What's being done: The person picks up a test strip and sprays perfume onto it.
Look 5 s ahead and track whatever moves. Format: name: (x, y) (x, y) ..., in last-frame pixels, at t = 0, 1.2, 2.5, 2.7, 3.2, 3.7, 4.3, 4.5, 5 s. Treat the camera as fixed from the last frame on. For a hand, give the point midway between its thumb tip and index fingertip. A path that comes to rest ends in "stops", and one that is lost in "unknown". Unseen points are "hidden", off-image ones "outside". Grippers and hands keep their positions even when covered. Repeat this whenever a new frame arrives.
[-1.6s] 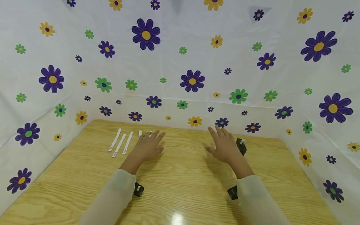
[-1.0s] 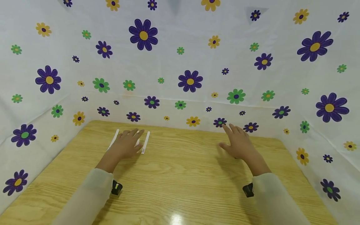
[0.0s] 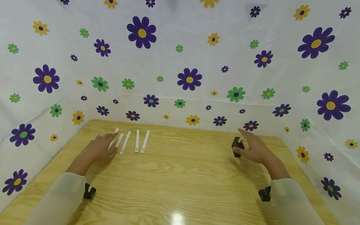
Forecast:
black perfume bottle: (237, 147) (238, 147) (234, 144) (233, 143) (229, 137) (225, 135) (222, 135) stops
white paper test strip: (114, 138) (113, 139) (113, 137) (114, 134) (126, 126) (145, 124) (165, 126) (172, 127) (186, 130)
left hand: (121, 139) (114, 139) (113, 140) (113, 138) (125, 131) (144, 129) (164, 132) (169, 133) (183, 137)
right hand: (235, 138) (236, 141) (233, 139) (233, 137) (228, 133) (220, 129) (218, 130) stops

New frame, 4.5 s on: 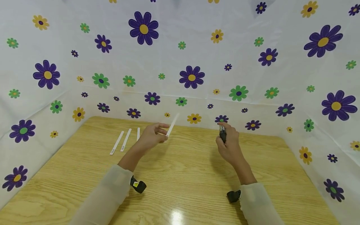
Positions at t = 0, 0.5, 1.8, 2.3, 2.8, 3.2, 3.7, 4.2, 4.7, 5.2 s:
black perfume bottle: (223, 135) (222, 135) (219, 138) (218, 139) (218, 138) (218, 138) (219, 136) (217, 140) (219, 138) (222, 136)
white paper test strip: (173, 125) (187, 129) (201, 141) (202, 143) (203, 145) (203, 145) (203, 144) (201, 142) stops
left hand: (170, 131) (184, 135) (197, 146) (198, 147) (199, 148) (199, 148) (199, 148) (197, 146) stops
right hand: (218, 130) (218, 130) (217, 133) (216, 134) (216, 134) (215, 134) (211, 130) (213, 129) (216, 129) (221, 122)

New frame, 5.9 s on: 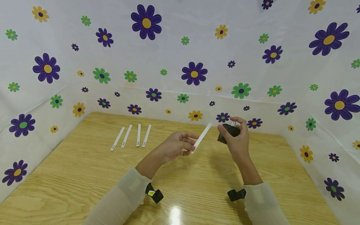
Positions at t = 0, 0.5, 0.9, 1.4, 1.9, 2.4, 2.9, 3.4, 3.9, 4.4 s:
black perfume bottle: (228, 133) (228, 135) (227, 135) (224, 135) (225, 136) (225, 137) (220, 139) (219, 138) (218, 134) (221, 133)
right hand: (225, 121) (225, 126) (221, 125) (226, 123) (221, 128) (220, 127) (216, 129) (218, 128) (213, 126) (215, 125)

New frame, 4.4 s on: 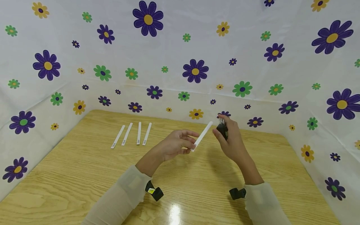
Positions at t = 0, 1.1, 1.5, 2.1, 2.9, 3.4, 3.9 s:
right hand: (216, 123) (213, 127) (213, 128) (213, 128) (214, 127) (220, 123) (223, 122)

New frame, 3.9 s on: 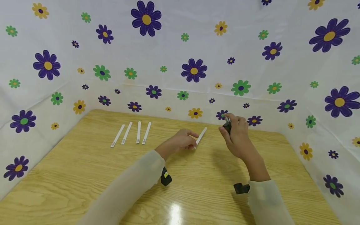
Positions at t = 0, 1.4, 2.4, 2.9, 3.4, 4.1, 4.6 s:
white paper test strip: (200, 137) (208, 138) stops
white paper test strip: (118, 136) (118, 136) (118, 136) (118, 136) (118, 136) (120, 134) (119, 126)
left hand: (198, 140) (199, 136) (156, 133) (131, 135) (120, 139) (120, 138) (120, 130)

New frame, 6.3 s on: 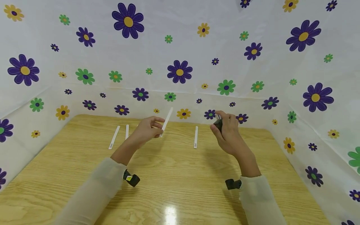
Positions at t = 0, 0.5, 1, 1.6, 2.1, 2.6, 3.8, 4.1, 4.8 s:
black perfume bottle: (218, 124) (218, 124) (215, 126) (211, 128) (209, 128) (209, 128) (210, 128) (210, 128) (213, 128)
white paper test strip: (167, 121) (184, 124) (192, 132) (194, 133) stops
left hand: (166, 126) (182, 130) (190, 137) (191, 138) (192, 139) (192, 139) (192, 138) (191, 139) (193, 137)
right hand: (213, 119) (213, 119) (210, 121) (206, 123) (204, 125) (204, 124) (205, 124) (205, 124) (208, 124)

